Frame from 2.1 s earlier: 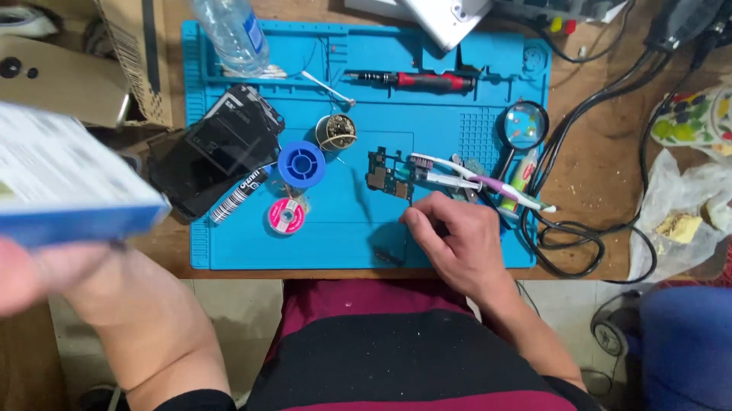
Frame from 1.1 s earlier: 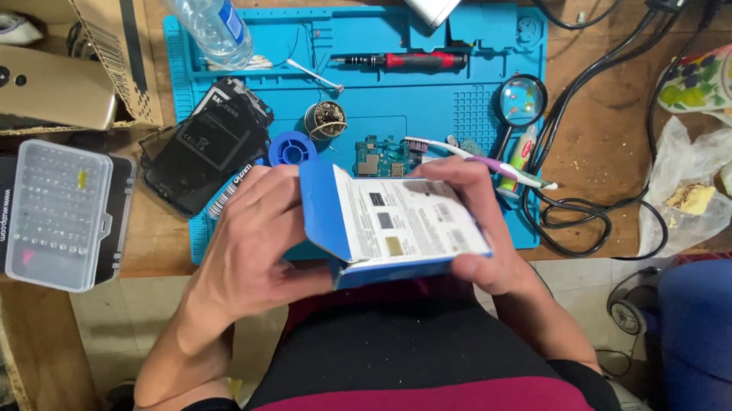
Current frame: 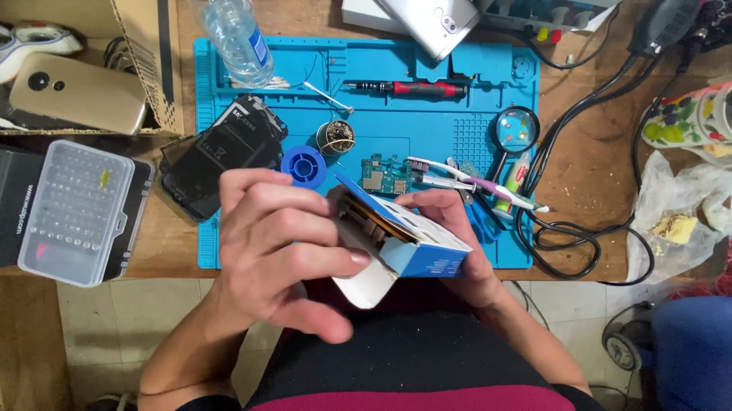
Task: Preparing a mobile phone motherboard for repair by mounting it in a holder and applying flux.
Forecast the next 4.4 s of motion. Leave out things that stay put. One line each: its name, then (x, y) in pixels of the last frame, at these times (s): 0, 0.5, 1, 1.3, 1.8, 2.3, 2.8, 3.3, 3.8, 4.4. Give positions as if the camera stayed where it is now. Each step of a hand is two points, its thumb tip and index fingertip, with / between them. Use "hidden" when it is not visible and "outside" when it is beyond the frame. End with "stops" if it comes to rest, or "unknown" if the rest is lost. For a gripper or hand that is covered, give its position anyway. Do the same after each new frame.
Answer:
blue and white cardboard box: (403, 242) (407, 244) (417, 252) (425, 245) (418, 238) (541, 212) (293, 186) (143, 205) (94, 217) (94, 217)
gold metal circuit board holder: (366, 224) (378, 236) (371, 252) (314, 237) (306, 207) (262, 227) (281, 285) (257, 257) (293, 216) (376, 167)
left hand: (340, 339)/(360, 256) (338, 215)/(336, 212) (336, 202)/(328, 237) (246, 199)/(265, 196) (254, 211)/(262, 182) (190, 215)/(220, 186) (235, 251)/(244, 196) (222, 252)/(254, 224) (227, 209)/(255, 190) (346, 192)/(287, 114)
right hand: (473, 261)/(417, 204) (476, 262)/(419, 211) (471, 276)/(417, 221) (496, 268)/(439, 209) (465, 253)/(406, 237) (505, 260)/(418, 192) (232, 270)/(172, 174) (98, 247)/outside (171, 142)/(153, 47) (429, 186)/(421, 128)

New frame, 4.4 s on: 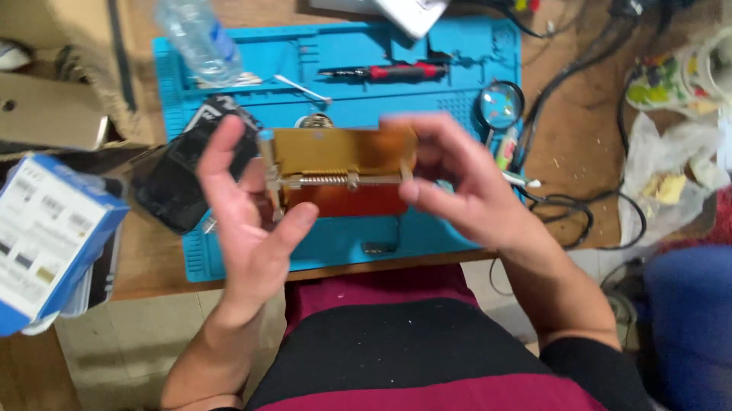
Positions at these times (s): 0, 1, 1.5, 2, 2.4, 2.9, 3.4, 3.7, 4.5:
gold metal circuit board holder: (341, 174) (369, 231) (364, 226) (339, 197) (392, 214) (393, 270) (396, 268) (390, 263) (402, 256)
left hand: (310, 206)/(233, 124) (364, 220)/(354, 167) (350, 210)/(349, 158) (319, 212)/(268, 182) (348, 257)/(340, 186) (372, 253)/(386, 227) (372, 243)/(385, 222) (366, 237)/(365, 222) (384, 226)/(405, 194)
right hand: (401, 189)/(385, 125) (373, 206)/(369, 168) (364, 226)/(371, 162) (388, 246)/(386, 159) (406, 172)/(415, 128) (400, 236)/(404, 219) (401, 252)/(393, 214) (401, 294)/(416, 264) (428, 270)/(416, 260)

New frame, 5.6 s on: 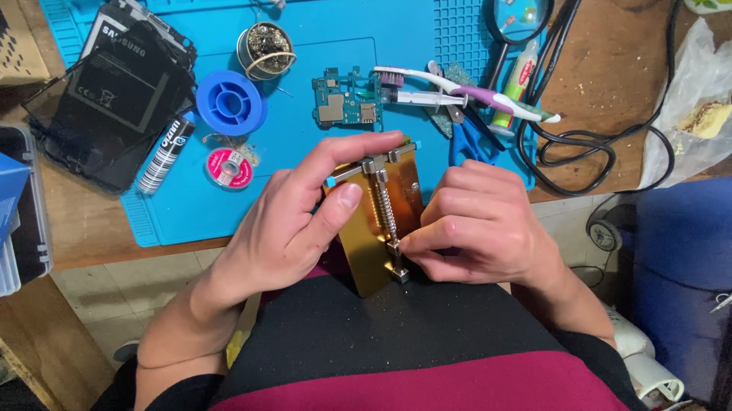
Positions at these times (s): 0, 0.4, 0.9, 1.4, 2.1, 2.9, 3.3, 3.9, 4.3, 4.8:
gold metal circuit board holder: (377, 217) (377, 217) (373, 215) (372, 219) (365, 224) (298, 230) (302, 230) (330, 233) (344, 229) (346, 231)
teal phone motherboard: (347, 99) (347, 99) (347, 99) (347, 99) (347, 99) (343, 102) (394, 73) (341, 178) (359, 171) (345, 184)
left hand: (352, 188)/(391, 139) (353, 188)/(388, 140) (353, 192)/(386, 143) (347, 186)/(388, 131) (333, 196)/(360, 137) (246, 199)/(275, 151) (253, 202)/(287, 167) (318, 192)/(318, 157) (342, 193)/(322, 157) (346, 216)/(335, 123)
right hand: (400, 244)/(401, 242) (393, 242)/(400, 240) (385, 235)/(429, 238) (380, 218)/(393, 162) (405, 235)/(377, 222) (366, 124)/(341, 65) (417, 87)/(426, 21) (358, 200)/(357, 150) (377, 197)/(398, 138) (362, 201)/(377, 152)

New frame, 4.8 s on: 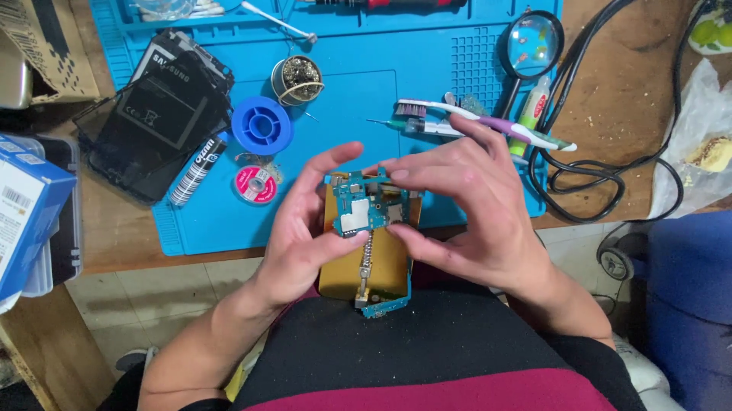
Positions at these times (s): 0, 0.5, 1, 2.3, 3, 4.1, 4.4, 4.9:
gold metal circuit board holder: (366, 249) (356, 224) (368, 218) (387, 204) (382, 199) (386, 192) (388, 194) (396, 208)
teal phone motherboard: (369, 205) (390, 180) (395, 165) (404, 161) (443, 145) (434, 121) (434, 146) (446, 126)
left hand: (367, 235)/(360, 149) (338, 183)/(365, 130) (346, 178)/(381, 102) (338, 140)/(390, 59) (330, 131)/(400, 77) (336, 115)/(405, 75) (341, 117)/(406, 83) (271, 141)/(412, 94)
right hand: (383, 222)/(401, 178) (399, 209)/(429, 148) (405, 198)/(418, 126) (419, 165)/(424, 138) (438, 190)/(475, 115) (440, 174)/(459, 82) (445, 183)/(419, 114) (422, 202)/(443, 128)

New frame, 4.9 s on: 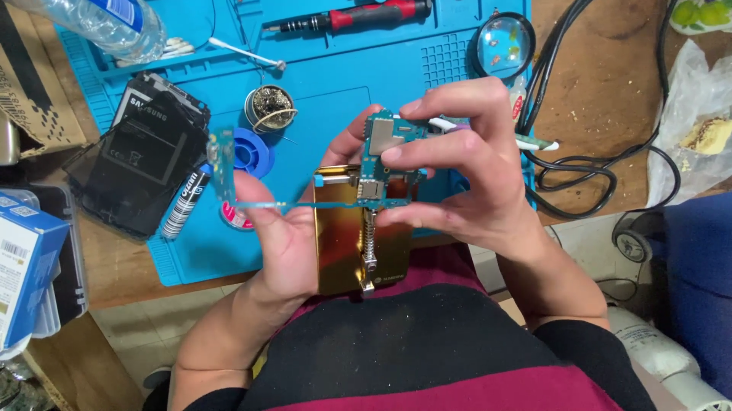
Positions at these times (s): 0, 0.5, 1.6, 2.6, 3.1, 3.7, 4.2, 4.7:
gold metal circuit board holder: (364, 232) (355, 252) (344, 264) (350, 259) (323, 244) (283, 236) (294, 223) (292, 217)
teal phone motherboard: (389, 158) (373, 195) (352, 218) (385, 208) (396, 138) (360, 130) stops
left hand: (231, 183)/(372, 117) (289, 183)/(371, 158) (292, 211)/(340, 182) (338, 238)/(352, 195) (295, 229)/(335, 177) (224, 202)/(285, 158) (240, 181)/(294, 139) (231, 173)/(294, 132)
right hand: (384, 227)/(395, 154) (377, 239)/(377, 208) (367, 260)/(384, 204) (397, 264)/(409, 179) (403, 187)/(429, 133) (332, 281)/(341, 251) (338, 236)/(330, 236) (335, 254)/(335, 236)

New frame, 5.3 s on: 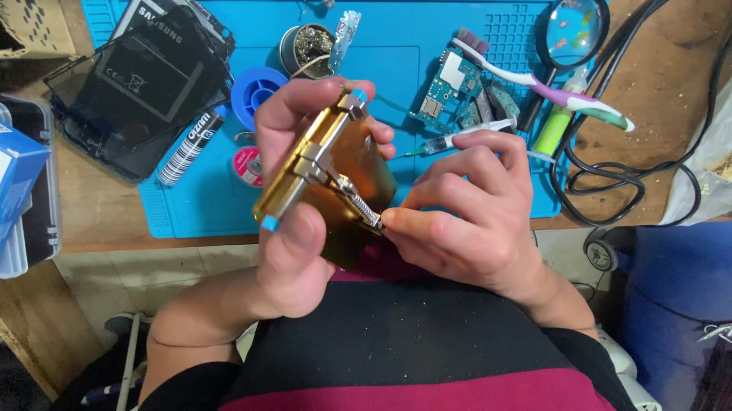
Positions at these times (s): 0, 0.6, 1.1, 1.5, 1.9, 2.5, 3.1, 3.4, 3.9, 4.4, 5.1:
gold metal circuit board holder: (334, 180) (339, 176) (340, 173) (342, 171) (341, 169) (344, 167) (348, 164) (365, 185) (369, 192) (376, 214) (394, 221)
left hand: (310, 219)/(329, 101) (321, 212)/(328, 94) (318, 201)/(329, 92) (313, 160)/(340, 80) (302, 153)/(337, 74) (328, 165)/(352, 83) (333, 160)/(350, 82) (325, 142)/(369, 98) (333, 134)/(380, 105) (376, 186)/(393, 145) (403, 228)/(399, 153)
right hand: (384, 224)/(385, 214) (373, 219)/(406, 205) (379, 229)/(415, 209) (386, 204)/(398, 210) (388, 211)/(400, 213) (379, 210)/(413, 218) (384, 208)/(412, 222) (378, 276)/(401, 177) (373, 259)/(383, 195) (395, 263)/(386, 212) (454, 135)/(463, 53)

